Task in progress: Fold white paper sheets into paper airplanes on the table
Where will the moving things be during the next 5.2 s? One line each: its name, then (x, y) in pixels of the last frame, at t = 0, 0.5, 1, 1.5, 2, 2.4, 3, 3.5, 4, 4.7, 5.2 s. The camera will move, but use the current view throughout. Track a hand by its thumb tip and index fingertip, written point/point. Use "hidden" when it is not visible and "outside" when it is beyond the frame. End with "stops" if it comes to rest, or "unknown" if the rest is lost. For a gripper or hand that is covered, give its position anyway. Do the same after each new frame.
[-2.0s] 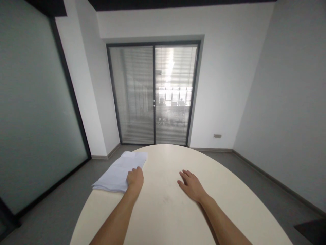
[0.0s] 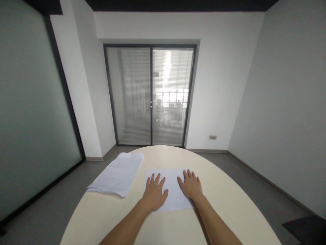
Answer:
white paper sheet: (172, 189) (175, 193) (173, 194) (174, 198) (175, 198) (174, 199) (177, 202) (175, 202) (176, 201) (171, 195) (169, 196)
left hand: (167, 190)/(165, 178) (166, 191)/(164, 179) (167, 190)/(163, 178) (168, 191)/(163, 178) (169, 190)/(166, 178) (166, 188)/(163, 178) (164, 190)/(163, 181) (168, 191)/(167, 185) (170, 198)/(167, 186) (165, 192)/(161, 180) (167, 195)/(161, 184)
right hand: (179, 178)/(184, 171) (166, 182)/(165, 175) unknown

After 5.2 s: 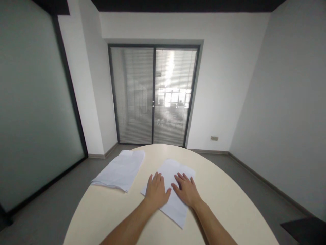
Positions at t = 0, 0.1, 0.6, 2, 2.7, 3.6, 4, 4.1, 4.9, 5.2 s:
white paper sheet: (171, 189) (171, 188) (172, 189) (172, 190) (172, 190) (171, 184) (171, 177) (172, 174) (172, 179) (175, 185)
left hand: (170, 187)/(164, 178) (170, 188)/(165, 178) (170, 189)/(166, 181) (167, 186)/(168, 179) (163, 182)/(166, 181) (155, 174)/(159, 172) (156, 168)/(158, 167) (157, 168)/(159, 167) (163, 184)/(165, 177) (168, 185)/(170, 180)
right hand: (174, 184)/(175, 176) (172, 186)/(174, 175) (174, 187)/(176, 177) (176, 187)/(174, 179) (179, 183)/(176, 182) (191, 178)/(186, 174) (190, 171)/(187, 169) (190, 171)/(188, 169) (184, 176)/(184, 187) (175, 183)/(173, 175)

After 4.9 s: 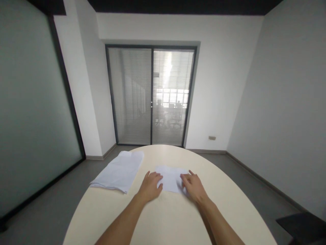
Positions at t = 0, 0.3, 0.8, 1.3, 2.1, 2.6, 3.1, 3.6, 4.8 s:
white paper sheet: (171, 179) (173, 185) (173, 193) (171, 192) (168, 192) (169, 194) (172, 193) (170, 190) (170, 188)
left hand: (161, 184)/(164, 177) (166, 185)/(168, 180) (169, 186)/(168, 185) (167, 184)/(168, 178) (162, 181)/(163, 175) (161, 179)/(165, 179) (162, 182)/(166, 176) (165, 187)/(169, 179) (163, 182)/(162, 175)
right hand: (182, 175)/(182, 187) (173, 183)/(171, 175) (178, 177)/(177, 176) (172, 184)/(174, 175) (170, 188)/(174, 176) (177, 181)/(174, 176) (182, 180)/(177, 178) (168, 184)/(166, 175) (175, 183)/(180, 175)

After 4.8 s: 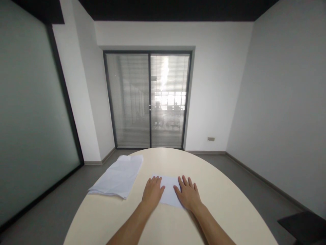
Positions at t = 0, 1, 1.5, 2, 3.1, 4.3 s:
white paper sheet: (170, 191) (166, 184) (166, 183) (166, 181) (172, 176) (167, 182)
left hand: (163, 186)/(162, 178) (162, 186)/(162, 178) (167, 195)/(168, 183) (168, 190)/(169, 185) (157, 173)/(155, 173) (170, 197)/(172, 189)
right hand: (175, 186)/(179, 177) (169, 199)/(171, 181) (169, 196)/(172, 180) (173, 193)/(168, 185) (187, 174)/(186, 172) (174, 184)/(171, 181)

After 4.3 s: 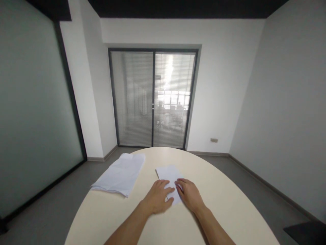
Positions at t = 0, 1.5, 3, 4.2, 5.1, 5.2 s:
left hand: (173, 199)/(175, 190) (168, 196)/(163, 182) (165, 190)/(164, 186) (175, 201)/(178, 200) (175, 208)/(180, 197) (176, 208)/(181, 196)
right hand: (178, 186)/(174, 183) (173, 202)/(172, 184) (187, 187)/(184, 187) (177, 193)/(173, 186) (182, 192)/(181, 183) (181, 193)/(179, 184)

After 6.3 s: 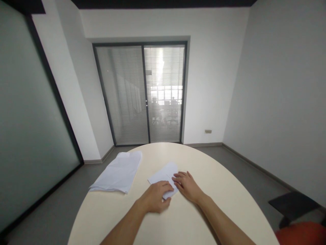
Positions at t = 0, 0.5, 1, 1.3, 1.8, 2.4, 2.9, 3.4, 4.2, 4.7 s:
left hand: (169, 200)/(175, 192) (169, 205)/(172, 189) (167, 206)/(171, 186) (168, 194)/(171, 185) (167, 191)/(170, 182) (167, 197)/(169, 182) (160, 186)/(161, 172) (159, 185)/(165, 183) (165, 190)/(165, 181) (164, 190)/(166, 185)
right hand: (175, 183)/(171, 180) (175, 182)/(170, 180) (172, 181)/(168, 180) (171, 189)/(169, 179) (173, 195)/(171, 179) (174, 192)/(172, 182) (175, 186)/(170, 181) (173, 190)/(169, 185) (169, 190)/(164, 180) (172, 186)/(167, 184)

